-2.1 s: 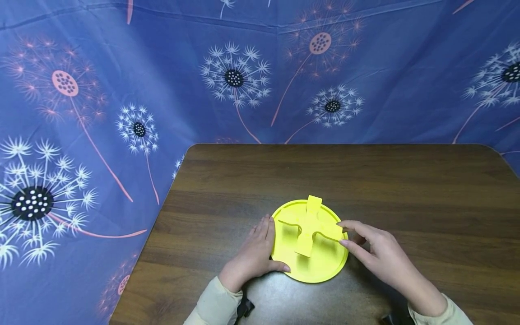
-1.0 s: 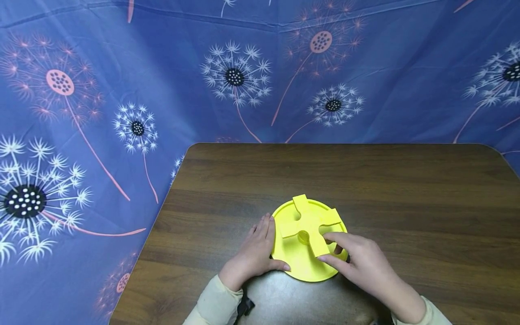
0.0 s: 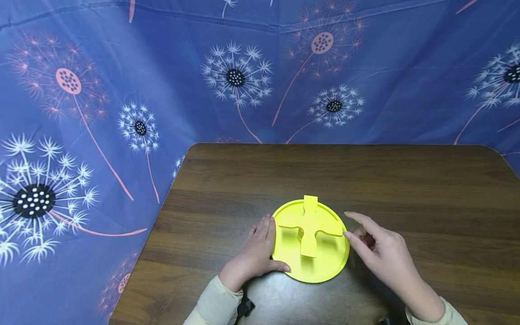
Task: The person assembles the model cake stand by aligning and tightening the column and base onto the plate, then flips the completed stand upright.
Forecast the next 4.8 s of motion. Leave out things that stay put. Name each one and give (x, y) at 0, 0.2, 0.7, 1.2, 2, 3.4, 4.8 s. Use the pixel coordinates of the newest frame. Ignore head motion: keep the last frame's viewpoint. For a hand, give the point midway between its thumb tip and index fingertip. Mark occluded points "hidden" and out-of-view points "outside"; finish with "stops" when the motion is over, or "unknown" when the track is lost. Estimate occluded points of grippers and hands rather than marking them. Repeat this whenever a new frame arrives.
right hand: (351, 229) (349, 229) (344, 242) (335, 250) (322, 254) (334, 246) (331, 253)

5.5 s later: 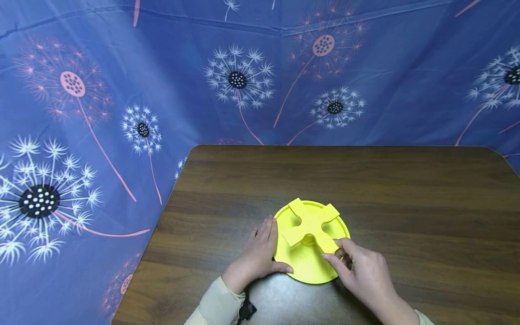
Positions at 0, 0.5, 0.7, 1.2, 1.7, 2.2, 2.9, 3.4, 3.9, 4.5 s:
yellow cross-shaped stand base: (312, 224) (312, 224) (312, 224) (312, 224) (312, 224) (312, 224) (315, 213) (312, 203) (314, 192) (312, 184)
round yellow plate: (312, 244) (312, 244) (312, 244) (312, 244) (312, 244) (312, 243) (314, 247) (315, 247) (317, 240) (318, 233)
right hand: (333, 256) (335, 256) (335, 257) (339, 254) (347, 251) (347, 249) (356, 250) (359, 246) (361, 238) (368, 232)

